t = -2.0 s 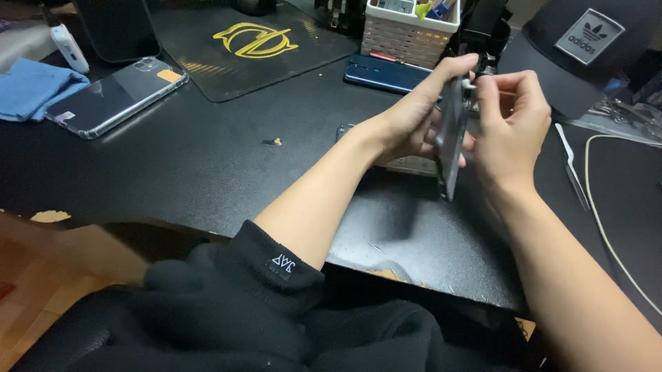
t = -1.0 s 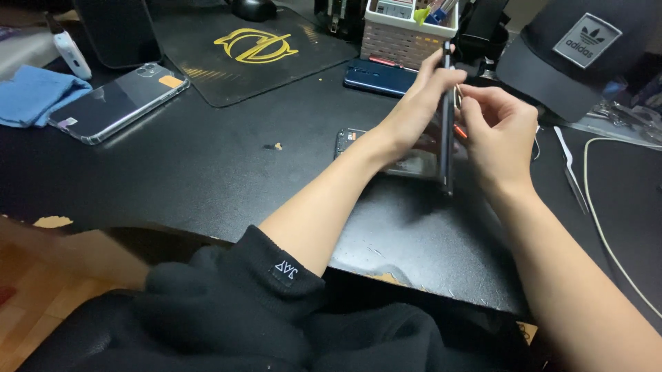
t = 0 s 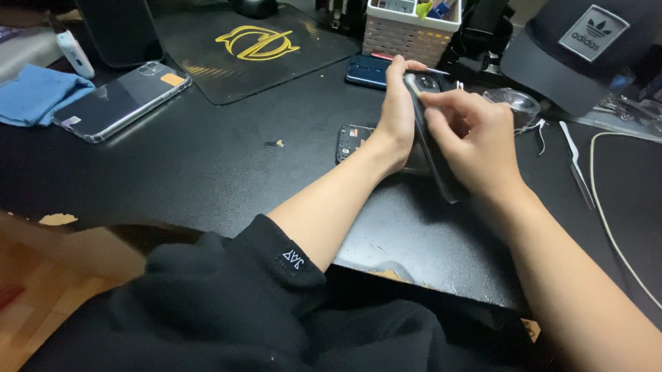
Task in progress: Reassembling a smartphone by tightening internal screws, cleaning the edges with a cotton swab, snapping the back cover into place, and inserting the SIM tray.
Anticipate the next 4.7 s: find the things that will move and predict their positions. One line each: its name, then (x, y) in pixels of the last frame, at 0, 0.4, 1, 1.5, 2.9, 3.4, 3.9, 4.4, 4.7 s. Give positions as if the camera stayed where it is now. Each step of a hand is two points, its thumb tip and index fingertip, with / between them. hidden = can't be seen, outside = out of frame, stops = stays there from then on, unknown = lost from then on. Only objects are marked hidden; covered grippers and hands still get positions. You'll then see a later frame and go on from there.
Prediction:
purple phone back cover: (434, 138) (434, 140) (428, 134) (420, 120) (404, 113) (400, 111) stops
cotton swab: (422, 95) (437, 92) (436, 97) (432, 98) (410, 109) (417, 110) (418, 110) (416, 114) (406, 120)
left hand: (398, 57)/(424, 73) (396, 69)/(429, 70) (386, 70)/(428, 71) (377, 68)/(415, 61) (358, 66)/(393, 54) (352, 66)/(388, 55) (342, 69)/(383, 56) (340, 71)/(378, 58) (339, 70)/(376, 58)
right hand: (433, 114)/(420, 101) (451, 108)/(435, 104) (454, 111)/(437, 103) (451, 113)/(436, 106) (426, 122)/(411, 115) (434, 121)/(416, 114) (434, 123)/(418, 117) (429, 123)/(416, 122) (419, 128)/(406, 127)

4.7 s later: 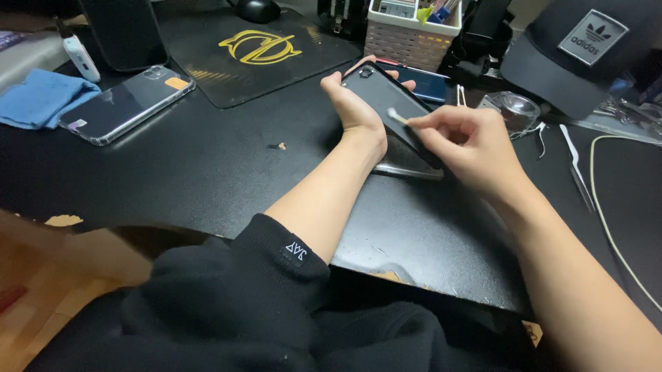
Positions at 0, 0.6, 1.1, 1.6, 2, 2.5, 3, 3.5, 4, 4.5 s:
cotton swab: (405, 122) (405, 128) (425, 119) (431, 117) (447, 117) (437, 119) (433, 132) (429, 140) (424, 137) (420, 138)
right hand: (419, 130)/(406, 129) (423, 134)/(408, 131) (444, 121)/(429, 123) (455, 123)/(435, 121) (470, 114)/(450, 117) (463, 115)/(442, 119) (459, 122)/(439, 126) (455, 128)/(434, 135) (450, 127)/(428, 135) (443, 132)/(423, 138)

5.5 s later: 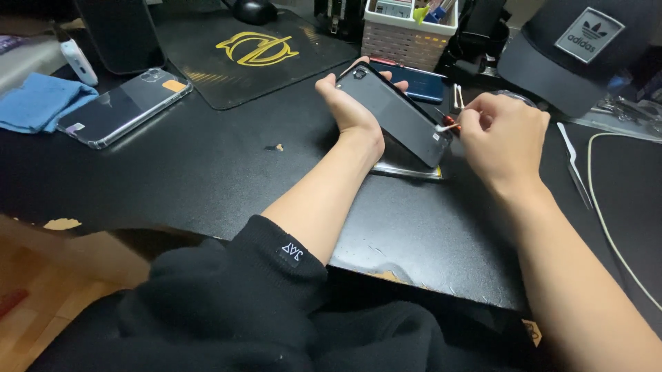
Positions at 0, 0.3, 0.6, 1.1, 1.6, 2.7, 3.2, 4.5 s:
cotton swab: (451, 126) (430, 152) (452, 139) (440, 147) (436, 158) (403, 120) (411, 125) (405, 120)
left hand: (331, 78)/(370, 61) (330, 78)/(369, 63) (331, 77)/(370, 63) (330, 75)/(368, 60) (331, 78)/(373, 63) (355, 71)/(380, 51) (354, 71)/(378, 52) (352, 74)/(376, 58)
right hand: (475, 116)/(460, 128) (445, 133)/(434, 148) (464, 114)/(455, 124) (453, 130)/(438, 141) (441, 148)/(431, 160) (416, 123)/(409, 124) (418, 132)/(409, 128) (414, 125)/(408, 119)

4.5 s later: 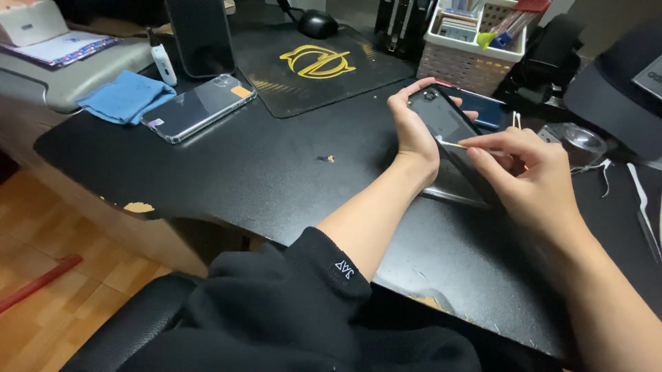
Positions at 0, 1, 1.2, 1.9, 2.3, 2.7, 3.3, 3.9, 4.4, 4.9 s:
purple phone back cover: (453, 136) (457, 137) (461, 134) (446, 121) (445, 110) (431, 92) (423, 78) (446, 92) (449, 167) (440, 172)
cotton swab: (460, 146) (467, 141) (461, 133) (499, 164) (522, 128) (516, 134) (487, 158) (511, 163) (496, 149) hidden
smartphone body with battery: (451, 185) (451, 185) (451, 185) (451, 185) (451, 185) (451, 185) (451, 185) (451, 185) (451, 185) (440, 198)
left hand: (409, 94)/(435, 80) (410, 91)/(436, 78) (419, 90)/(443, 77) (381, 82)/(411, 63) (377, 69)/(405, 55) (350, 67)/(356, 53) (339, 63)/(369, 82) (383, 61)/(380, 104) (412, 130)/(409, 143) (398, 135)/(395, 145)
right hand: (470, 152)/(463, 145) (487, 142)/(474, 134) (483, 143)/(470, 135) (528, 151)/(506, 160) (548, 121)/(526, 123) (542, 140)/(523, 133) (483, 153)/(499, 160) (534, 111)/(514, 113) (499, 145)/(506, 140) (477, 153)/(481, 162)

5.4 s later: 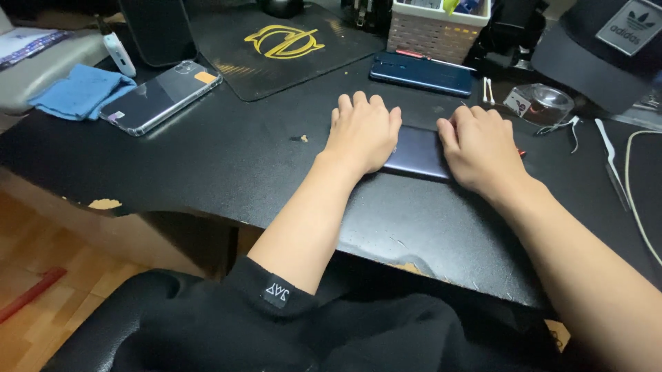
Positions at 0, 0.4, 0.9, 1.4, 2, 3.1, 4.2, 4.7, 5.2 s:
purple phone back cover: (419, 152) (421, 148) (455, 115) (464, 95) (434, 121) (423, 111) hidden hidden hidden
smartphone body with battery: (419, 172) (422, 174) (448, 143) (466, 121) (441, 125) (430, 116) (449, 126) (445, 128) (428, 111)
left hand: (397, 108)/(374, 119) (397, 107)/(379, 110) (422, 86)/(406, 105) (443, 67)/(422, 95) (440, 65)/(431, 108) (448, 93)/(435, 112) (447, 45)/(430, 91) (429, 56)/(412, 95) (382, 46)/(394, 78)
right hand: (442, 119)/(450, 135) (449, 109)/(456, 142) (509, 73)/(514, 133) (521, 69)/(487, 112) (486, 72)/(487, 122) (429, 119)/(453, 71) (472, 85)/(459, 90) (461, 89)/(462, 98) (432, 109)/(427, 104)

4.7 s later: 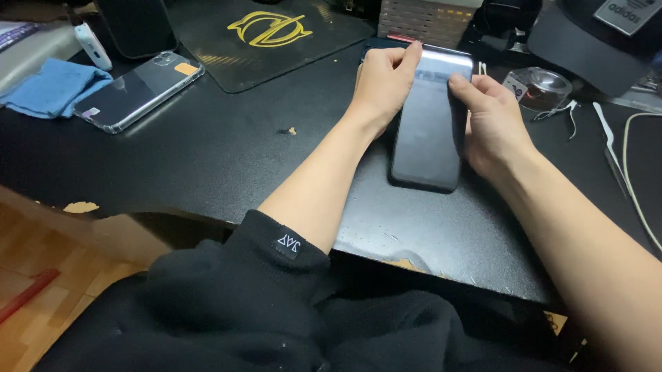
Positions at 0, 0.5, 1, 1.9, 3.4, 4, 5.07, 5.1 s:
smartphone body with battery: (432, 118) (416, 98) (407, 86) (405, 49) (391, 55) (407, 67) (368, 67) (368, 67)
left hand: (418, 41)/(402, 83) (369, 31)/(384, 65) (351, 25)/(362, 57) (357, 4)/(365, 28) (403, 18)/(401, 44) (386, 25)/(403, 36) (292, 33)/(335, 47) (291, 32)/(341, 46)
right hand: (452, 75)/(453, 84) (421, 97)/(416, 92) (402, 125)/(407, 97) (425, 94)/(453, 117) (433, 72)/(427, 73) (397, 106)/(417, 71) (400, 115)/(402, 122) (399, 115)/(402, 122)

